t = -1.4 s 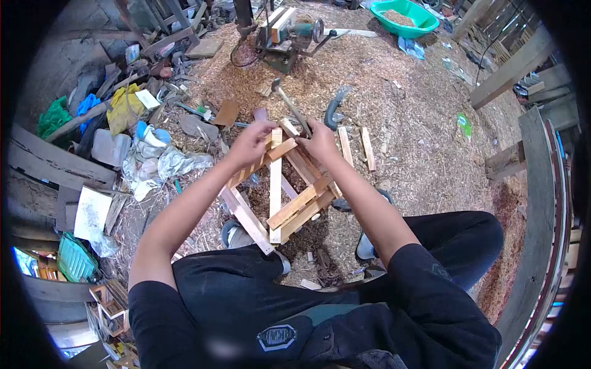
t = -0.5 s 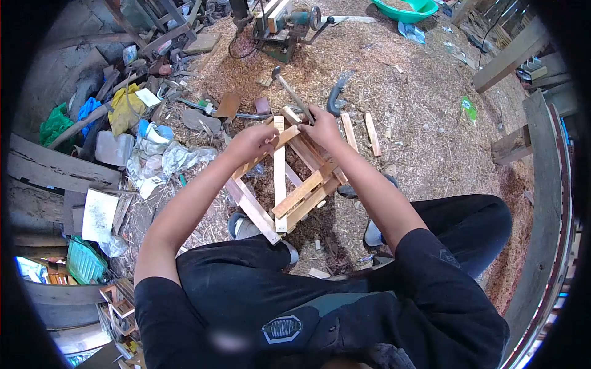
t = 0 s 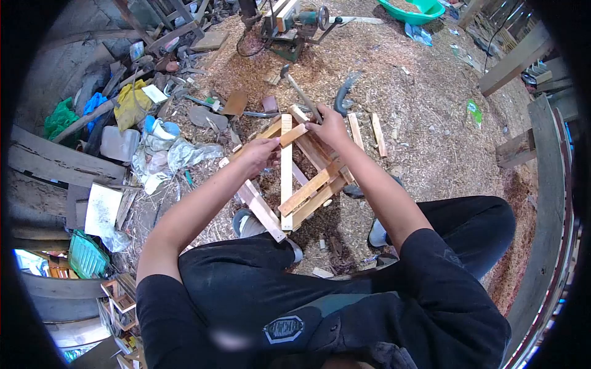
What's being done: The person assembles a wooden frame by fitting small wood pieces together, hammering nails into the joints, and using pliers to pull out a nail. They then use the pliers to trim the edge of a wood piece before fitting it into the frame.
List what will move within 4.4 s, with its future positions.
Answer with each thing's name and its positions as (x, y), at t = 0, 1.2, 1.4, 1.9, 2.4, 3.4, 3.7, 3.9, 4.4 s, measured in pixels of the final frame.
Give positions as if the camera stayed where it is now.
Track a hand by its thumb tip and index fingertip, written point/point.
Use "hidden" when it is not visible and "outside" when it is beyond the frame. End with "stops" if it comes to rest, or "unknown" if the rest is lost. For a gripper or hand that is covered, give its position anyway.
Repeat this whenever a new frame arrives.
hammer with wooden handle: (301, 92) (303, 93) (306, 92) (305, 89) (271, 104) (277, 111) (279, 110) stops
wooden frame with diagonal brace: (287, 173) (287, 175) (287, 174) (289, 174) (310, 174) (302, 187) stops
short wood piece: (292, 136) (292, 135) (292, 135) (289, 136) (287, 143) (281, 152) stops
left hand: (279, 139)/(282, 145) (285, 141)/(288, 148) (285, 139)/(289, 146) (283, 143)/(288, 149) (287, 153)/(293, 155) (274, 171)/(263, 129) (275, 172)/(272, 126) stops
right hand: (307, 125)/(314, 116) (307, 126)/(314, 114) (308, 125)/(318, 112) (302, 123)/(312, 111) (286, 130)/(291, 118) (281, 139)/(293, 126) stops

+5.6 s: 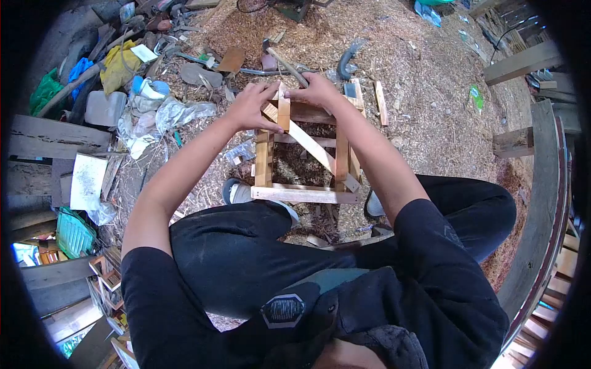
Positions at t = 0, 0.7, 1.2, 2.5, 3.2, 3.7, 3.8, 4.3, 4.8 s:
hammer with wooden handle: (288, 66) (288, 67) (288, 66) (288, 65) (288, 66) (290, 67) (290, 67) (327, 61) (310, 108)
right hand: (284, 97)/(300, 85) (285, 97)/(300, 85) (285, 96)/(299, 87) (285, 98)/(300, 87) (284, 97)/(298, 86) (285, 97)/(301, 87) (284, 97)/(300, 87) (324, 87)/(329, 94) (323, 134)/(327, 135)

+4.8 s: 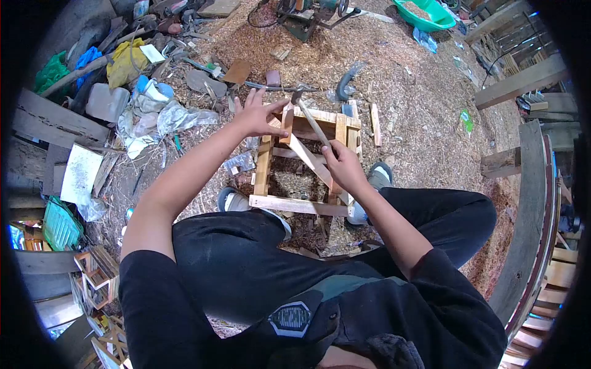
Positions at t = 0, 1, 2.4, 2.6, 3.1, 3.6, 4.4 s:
hammer with wooden handle: (313, 124) (324, 111) (320, 90) (315, 87) (311, 121) (317, 106) (313, 121)
right hand: (324, 148)/(327, 150) (341, 122)/(335, 116) (340, 95)/(331, 90) (336, 100)/(330, 93) (329, 145)/(331, 139) (336, 138)/(336, 130) (332, 143)/(333, 133)

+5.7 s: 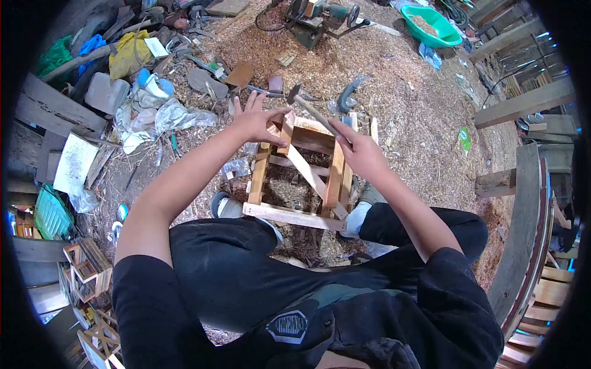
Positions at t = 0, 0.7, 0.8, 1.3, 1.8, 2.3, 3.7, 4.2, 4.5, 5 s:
hammer with wooden handle: (319, 116) (316, 114) (320, 103) (318, 106) (315, 110) (316, 115) (319, 127) (318, 126) (314, 134) (320, 133)
right hand: (340, 139)/(334, 124) (340, 131)/(332, 118) (342, 127)/(335, 113) (340, 131)/(332, 116) (339, 135)/(330, 120) (341, 134)/(330, 118) (338, 163)/(332, 135) (335, 160)/(328, 137) (335, 160)/(326, 138) (334, 161)/(332, 139)

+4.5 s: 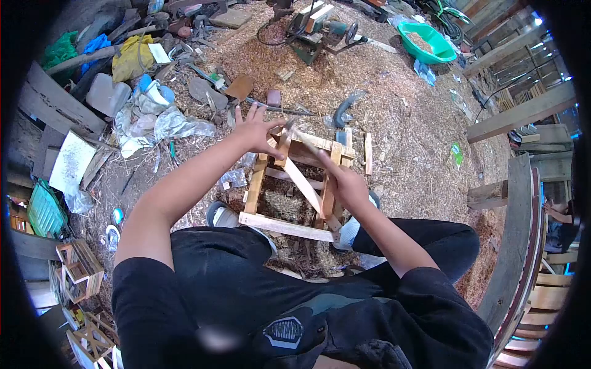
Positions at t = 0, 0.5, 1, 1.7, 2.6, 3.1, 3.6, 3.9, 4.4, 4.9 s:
hammer with wooden handle: (311, 148) (317, 147) (315, 145) (332, 147) (316, 152) (321, 145) (333, 144) (334, 140) (340, 136) (332, 142)
short wood piece: (283, 147) (283, 147) (283, 145) (290, 137) (287, 133) (291, 132) (295, 133) (296, 126) (307, 116) (308, 117)
right hand: (331, 173)/(323, 151) (329, 174)/(328, 153) (327, 173)/(327, 151) (340, 174)/(339, 158) (327, 186)/(327, 160) (330, 179)/(332, 154) (337, 179)/(341, 155) (341, 176)/(344, 154) (349, 171)/(349, 163) (339, 170)/(339, 172)

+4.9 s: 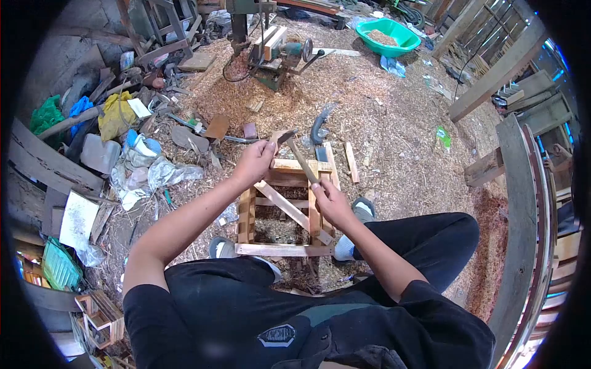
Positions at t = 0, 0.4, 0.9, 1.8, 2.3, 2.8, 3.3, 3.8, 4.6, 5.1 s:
hammer with wooden handle: (302, 161) (305, 159) (308, 150) (347, 148) (312, 143) (311, 143) (328, 145) (443, 116) (455, 92) (463, 107)
short wood piece: (273, 144) (275, 141) (271, 133) (280, 121) (282, 122) (280, 126) (288, 126) (327, 138) (427, 113) (442, 128)
left hand: (273, 144)/(271, 158) (275, 143)/(268, 151) (271, 133)/(267, 144) (272, 130)/(269, 141) (274, 126)/(273, 140) (274, 131)/(275, 140) (277, 135)/(280, 140) (323, 140)/(313, 154) (400, 120)/(401, 119) (423, 143)/(425, 137)
right hand: (314, 187)/(316, 189) (318, 180)/(321, 189) (322, 175)/(323, 182) (343, 177)/(343, 183) (335, 173)/(337, 176) (328, 179)/(334, 182) (338, 182)/(334, 193) (457, 143)/(441, 178) (441, 132)/(436, 131) (447, 137)/(446, 134)

